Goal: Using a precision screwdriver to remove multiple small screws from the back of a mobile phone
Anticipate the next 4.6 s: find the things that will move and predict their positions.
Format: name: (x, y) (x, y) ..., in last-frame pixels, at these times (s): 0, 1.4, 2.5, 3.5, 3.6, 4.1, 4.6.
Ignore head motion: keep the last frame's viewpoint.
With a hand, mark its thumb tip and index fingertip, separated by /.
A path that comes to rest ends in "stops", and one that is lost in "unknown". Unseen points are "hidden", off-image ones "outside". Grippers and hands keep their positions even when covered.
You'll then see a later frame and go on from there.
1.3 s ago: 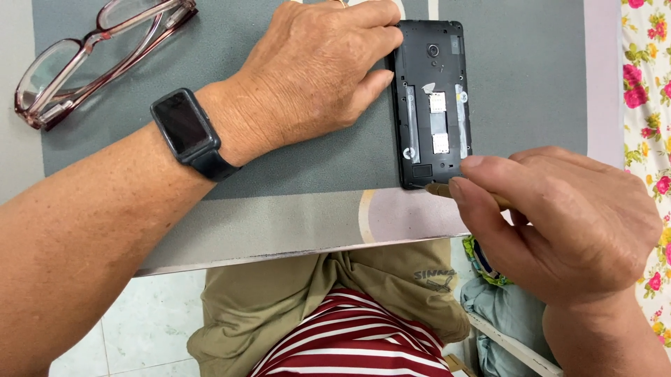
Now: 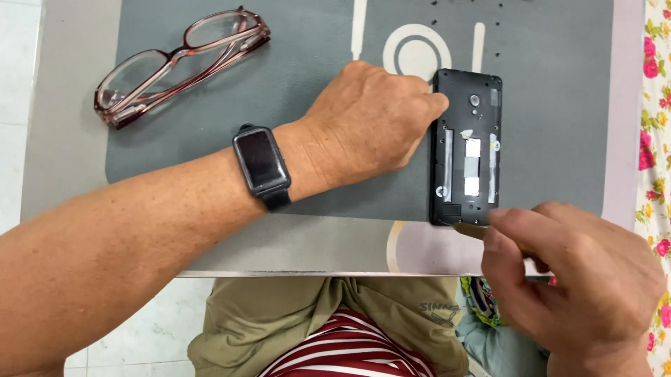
left hand: (402, 114)/(405, 124) (411, 113)/(437, 119) (408, 103)/(424, 123) (400, 111)/(443, 112) (400, 114)/(444, 112) (402, 110)/(443, 113) (405, 111)/(440, 115)
right hand: (508, 215)/(501, 220) (491, 236)/(501, 216) (502, 218)/(490, 223) (502, 217)/(494, 212) (504, 216)/(495, 210) (503, 238)/(476, 226) (499, 237)/(478, 219)

